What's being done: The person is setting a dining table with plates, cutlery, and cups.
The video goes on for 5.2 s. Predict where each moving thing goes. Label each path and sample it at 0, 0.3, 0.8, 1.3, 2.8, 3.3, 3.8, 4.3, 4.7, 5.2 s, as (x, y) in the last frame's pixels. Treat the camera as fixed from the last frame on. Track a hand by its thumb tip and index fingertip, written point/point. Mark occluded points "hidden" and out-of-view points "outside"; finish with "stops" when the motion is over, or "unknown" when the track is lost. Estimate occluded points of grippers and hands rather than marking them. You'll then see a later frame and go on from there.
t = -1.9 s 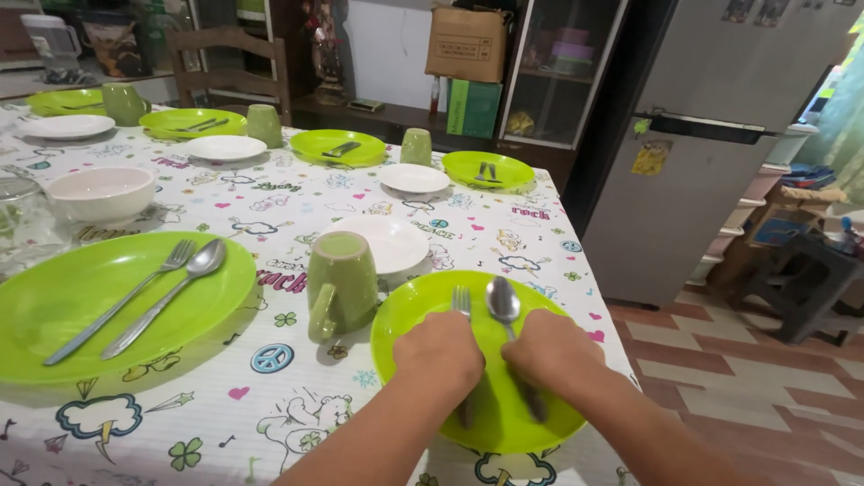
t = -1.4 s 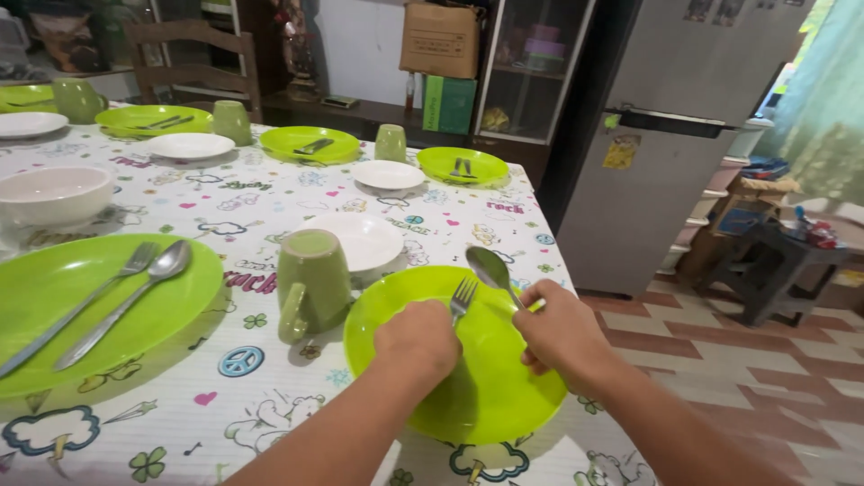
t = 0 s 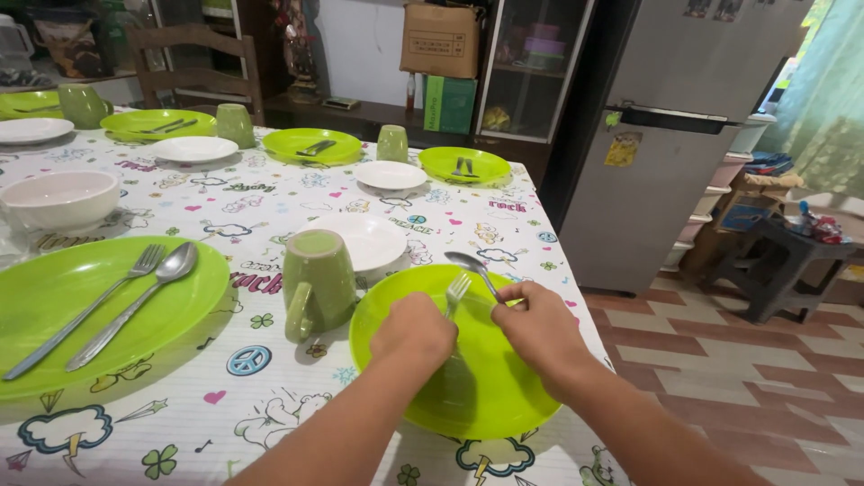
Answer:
silver fork: (443, 328) (460, 334) (479, 349) (479, 346) (461, 342) (468, 340) (458, 338) stops
silver spoon: (497, 296) (509, 312) (492, 325) (513, 331) (490, 339) (502, 341) (491, 338) (486, 336) stops
left hand: (442, 329)/(428, 324) (460, 325)/(446, 327) (497, 316)/(486, 336) (467, 334)/(467, 324) (459, 348)/(460, 321) (473, 346)/(469, 335) (465, 343)/(458, 326) (464, 344)/(458, 320) (470, 343)/(458, 325) (452, 338)/(453, 306)
right hand: (498, 311)/(500, 303) (510, 309)/(496, 318) (497, 324)/(487, 332) (514, 327)/(506, 334) (482, 345)/(496, 314) (498, 352)/(484, 313) (485, 349)/(473, 301) (475, 340)/(465, 299) (474, 341)/(466, 300) (482, 333)/(485, 298)

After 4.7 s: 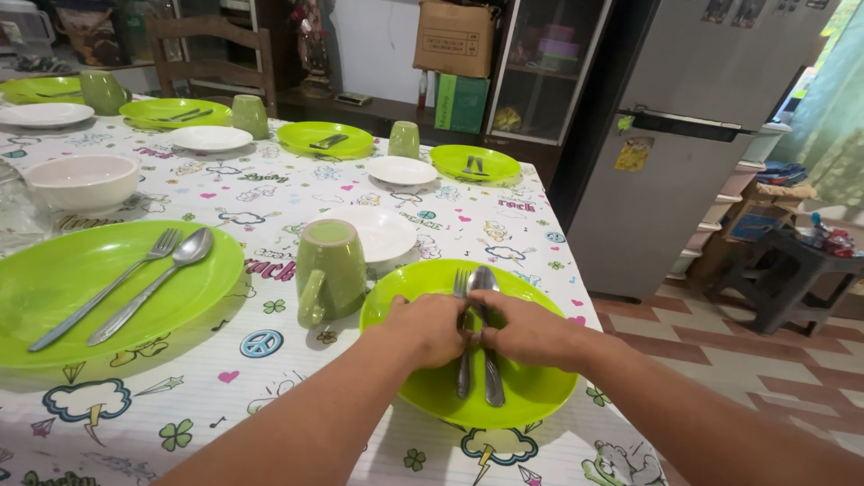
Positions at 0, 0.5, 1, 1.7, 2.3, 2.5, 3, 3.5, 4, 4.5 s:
silver fork: (463, 332) (462, 334) (463, 334) (464, 353) stops
green ceramic mug: (331, 270) (331, 270) (331, 270) (331, 270) (338, 262) (331, 260) (288, 243) (315, 236) (281, 246) (279, 252)
left hand: (474, 338)/(463, 320) (456, 332)/(458, 302) (463, 337)/(468, 308) (458, 297)/(460, 268) (361, 283)/(318, 222) (360, 287)/(308, 218) (299, 218)/(237, 224) (304, 214)/(315, 237) (268, 186)/(279, 210) (289, 183)/(277, 173)
right hand: (478, 337)/(471, 296) (486, 329)/(490, 294) (481, 339)/(485, 305) (473, 318)/(475, 291) (358, 296)/(361, 275) (344, 308)/(350, 284) (359, 235)/(376, 241) (339, 222)/(363, 213) (278, 266)/(312, 212) (393, 228)/(420, 203)

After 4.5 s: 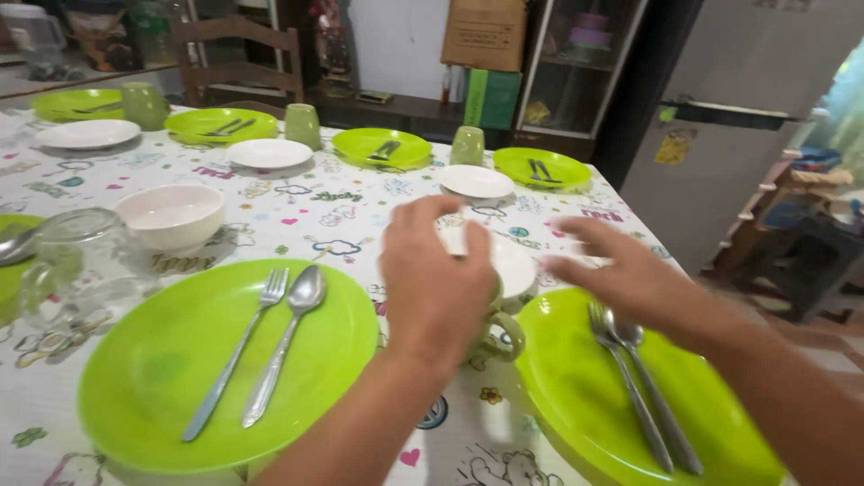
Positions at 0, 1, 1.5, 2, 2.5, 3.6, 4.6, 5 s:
silver fork: (626, 379) (639, 396) (635, 391) (637, 390) (630, 355) stops
silver spoon: (651, 385) (670, 388) (677, 386) (689, 389) (683, 386) stops
green ceramic mug: (486, 319) (486, 319) (486, 319) (486, 319) (486, 319) (486, 319) (484, 316) (514, 320)
lime green plate: (643, 392) (643, 392) (643, 392) (643, 392) (643, 392) (662, 407) (665, 383) (665, 383)
left hand: (467, 227)/(441, 212) (644, 371)/(619, 329) (638, 378)/(610, 344) (648, 382)/(615, 348) (644, 351)/(625, 317) (563, 349)/(560, 321) (458, 298)/(453, 310) (488, 295)/(497, 316)
right hand: (551, 265)/(558, 230) (649, 357)/(644, 322) (645, 379)/(628, 340) (647, 383)/(632, 343) (672, 359)/(663, 316) (749, 372)/(754, 376) (548, 323)/(537, 353) (585, 313)/(568, 340)

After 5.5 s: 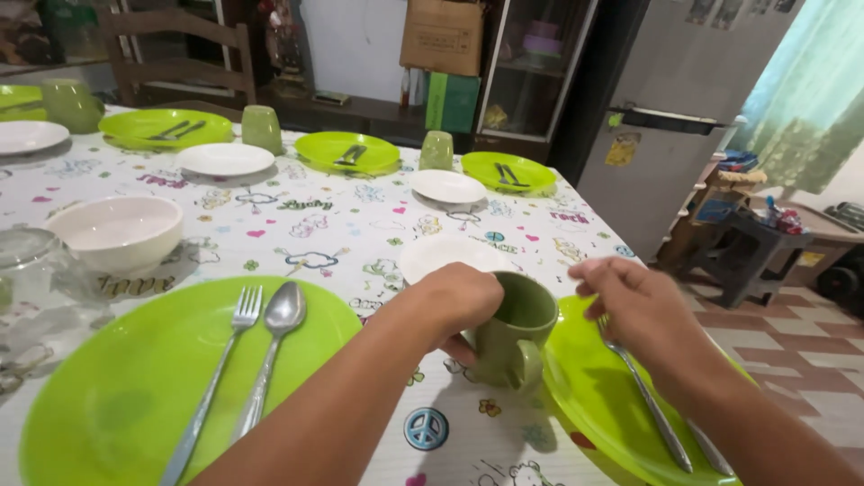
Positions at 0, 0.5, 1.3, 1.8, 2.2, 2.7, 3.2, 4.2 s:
clear glass mug: (34, 297) (34, 297) (34, 297) (34, 297) (34, 297) (34, 297) (32, 281) outside
left hand: (484, 298)/(492, 317) (237, 318)/(238, 296) (239, 332)/(243, 313) (246, 335)/(246, 318) (263, 334)/(259, 312) (262, 322)/(255, 306) (105, 269)/(14, 219) outside/(24, 271)
right hand: (590, 268)/(568, 284) (364, 286)/(358, 278) (255, 358)/(271, 316) (261, 356)/(270, 323) (271, 349)/(271, 318) (275, 344)/(274, 316) (174, 312)/(174, 290) outside/(112, 210)

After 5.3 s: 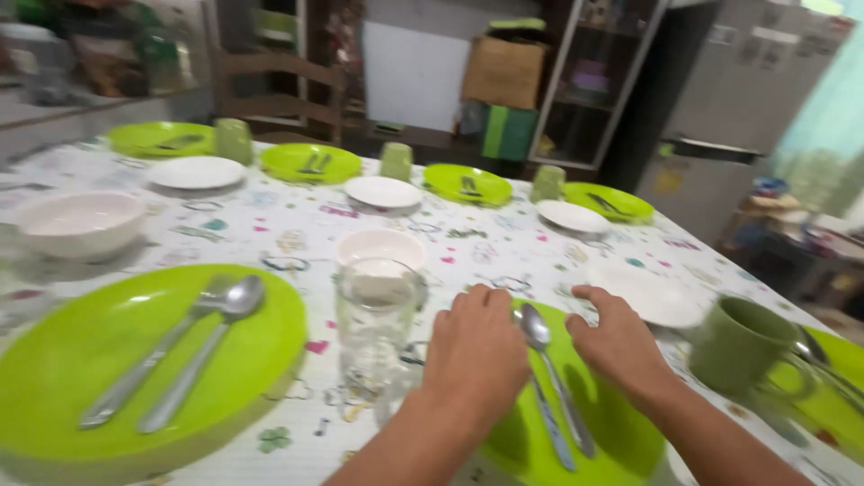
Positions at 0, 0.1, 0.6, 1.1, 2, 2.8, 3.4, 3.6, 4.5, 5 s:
left hand: (512, 330)/(505, 308) (494, 348)/(494, 320) (450, 356)/(444, 314) (458, 353)/(452, 313) (537, 365)/(524, 338) (537, 313)/(525, 299) (306, 269)/(331, 250) (159, 277)/(181, 257) (195, 329)/(216, 314) (204, 332)/(218, 313)
right hand: (574, 315)/(580, 291) (602, 337)/(603, 312) (622, 365)/(615, 339) (628, 361)/(621, 335) (554, 362)/(539, 337) (548, 301)/(528, 282) (444, 206)/(416, 204) (262, 251)/(246, 245) (224, 339)/(238, 316) (227, 339)/(240, 316)

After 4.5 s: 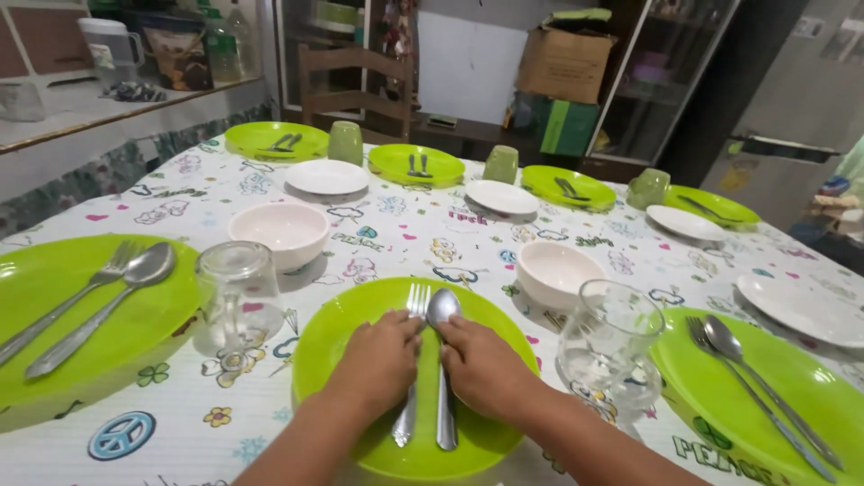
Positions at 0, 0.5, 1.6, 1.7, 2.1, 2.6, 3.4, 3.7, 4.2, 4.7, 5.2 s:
clear glass mug: (239, 296) (239, 296) (239, 296) (239, 296) (239, 296) (235, 296) (274, 245) (287, 293) (289, 306) stops
left hand: (414, 339)/(420, 323) (422, 342)/(420, 322) (341, 341)/(342, 298) (342, 340)/(342, 296) (348, 336)/(349, 296) (310, 289)/(301, 245) (218, 211)/(256, 246) (170, 244)/(196, 241) (73, 284)/(104, 267) (95, 303)/(130, 278) (100, 299)/(130, 275)
right hand: (445, 350)/(441, 325) (446, 350)/(442, 325) (499, 350)/(507, 319) (499, 350)/(507, 319) (493, 345)/(499, 314) (405, 316)/(404, 287) (250, 219)/(274, 237) (223, 292)/(301, 234) (106, 290)/(147, 240) (144, 309)/(176, 282) (134, 310)/(169, 281)

